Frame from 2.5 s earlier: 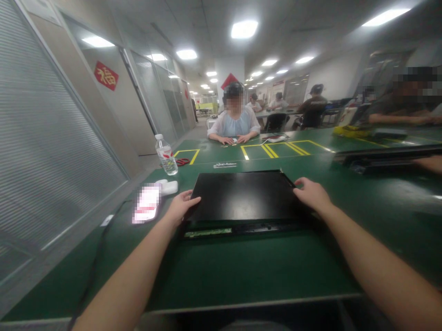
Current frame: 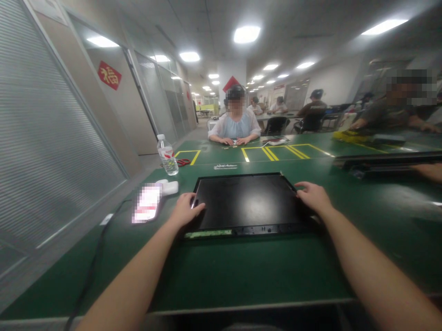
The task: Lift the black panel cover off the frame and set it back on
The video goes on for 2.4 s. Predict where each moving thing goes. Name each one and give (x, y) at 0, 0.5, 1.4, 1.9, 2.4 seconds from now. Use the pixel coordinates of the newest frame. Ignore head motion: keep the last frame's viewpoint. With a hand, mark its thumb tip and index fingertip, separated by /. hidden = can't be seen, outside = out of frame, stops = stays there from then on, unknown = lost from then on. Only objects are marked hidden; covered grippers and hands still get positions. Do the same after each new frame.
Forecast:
left hand: (202, 204)/(197, 197) (191, 204)/(194, 203) (193, 195)/(190, 190) (193, 193)/(187, 187) (199, 197)/(199, 191)
right hand: (300, 193)/(295, 187) (299, 197)/(298, 197) (298, 197)/(298, 198) (298, 198)/(297, 197) (297, 197)/(294, 190)

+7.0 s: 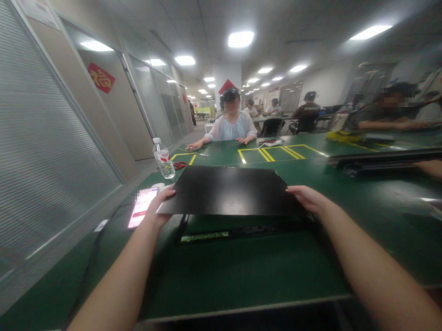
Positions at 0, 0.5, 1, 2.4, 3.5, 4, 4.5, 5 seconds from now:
flat black panel cover: (229, 190) (231, 192) (238, 194) (239, 195) (239, 196) (239, 198) (242, 201) (242, 201)
left hand: (177, 192)/(182, 183) (182, 194)/(186, 183) (188, 198)/(191, 187) (194, 200)/(196, 193) (194, 197)/(193, 192) unknown
right hand: (285, 192)/(282, 191) (292, 184)/(289, 183) (294, 184)/(294, 184) (293, 188)/(292, 189) (293, 189)/(291, 190) (295, 193)/(292, 189) stops

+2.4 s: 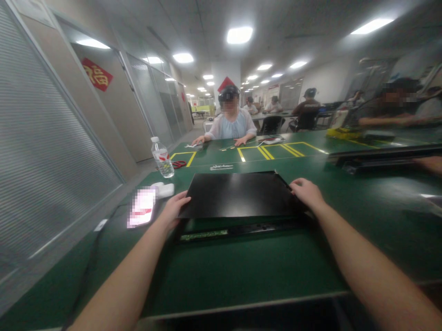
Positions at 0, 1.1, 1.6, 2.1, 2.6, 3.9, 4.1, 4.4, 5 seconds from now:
right hand: (292, 186)/(291, 187) (291, 187)/(290, 188) (294, 191)/(291, 187) (294, 192)/(290, 187) (294, 192)/(290, 188) (293, 192)/(290, 191) (292, 193)/(288, 191) (293, 192)/(291, 190) (294, 196)/(293, 195)

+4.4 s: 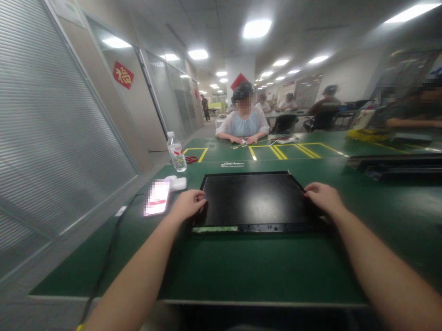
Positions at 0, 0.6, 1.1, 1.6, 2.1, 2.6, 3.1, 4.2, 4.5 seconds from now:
flat black panel cover: (253, 198) (254, 198) (252, 195) (252, 194) (251, 194) (250, 195) (251, 195) (250, 181) (253, 179)
left hand: (205, 201)/(206, 198) (199, 200)/(199, 204) (201, 191)/(199, 189) (201, 188)/(199, 187) (207, 191)/(203, 186) (206, 193)/(206, 186) (203, 190)/(205, 187) (197, 181)/(195, 175) (197, 181)/(198, 175)
right hand: (308, 194)/(305, 192) (308, 199)/(307, 197) (311, 199)/(308, 197) (311, 199)/(307, 198) (310, 199)/(307, 198) (309, 199)/(306, 198) (306, 199)/(306, 198) (308, 178)/(305, 175) (313, 178)/(306, 176)

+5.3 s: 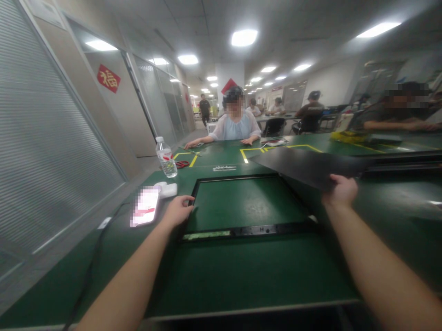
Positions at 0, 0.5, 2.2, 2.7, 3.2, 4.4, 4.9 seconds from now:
flat black panel cover: (312, 167) (323, 173) hidden (264, 176) (245, 186) (232, 190) (240, 195)
left hand: (193, 208)/(195, 201) (189, 212)/(195, 202) (193, 206)/(195, 201) (187, 190)/(190, 190) (185, 194)/(188, 185) (179, 194)/(179, 184) (193, 196)/(188, 190)
right hand: (329, 177)/(342, 176) (336, 180)/(353, 179) unknown

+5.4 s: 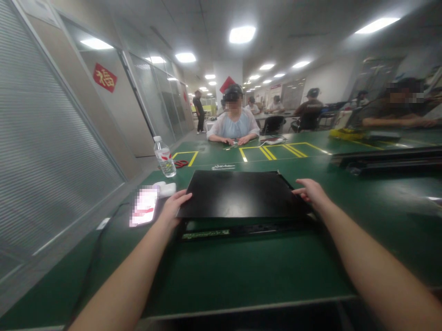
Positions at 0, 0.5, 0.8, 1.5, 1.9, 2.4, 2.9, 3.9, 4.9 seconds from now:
left hand: (194, 196)/(189, 191) (197, 197)/(192, 194) (198, 198)/(193, 195) (199, 200)/(193, 197) (199, 201)/(192, 198) (200, 202)/(192, 198) (196, 197)/(193, 193) (197, 206)/(196, 204) (195, 207)/(196, 206)
right hand: (296, 181)/(294, 180) (294, 182)/(294, 183) (294, 182)/(293, 184) (292, 186)/(292, 188) (294, 191)/(293, 191) stops

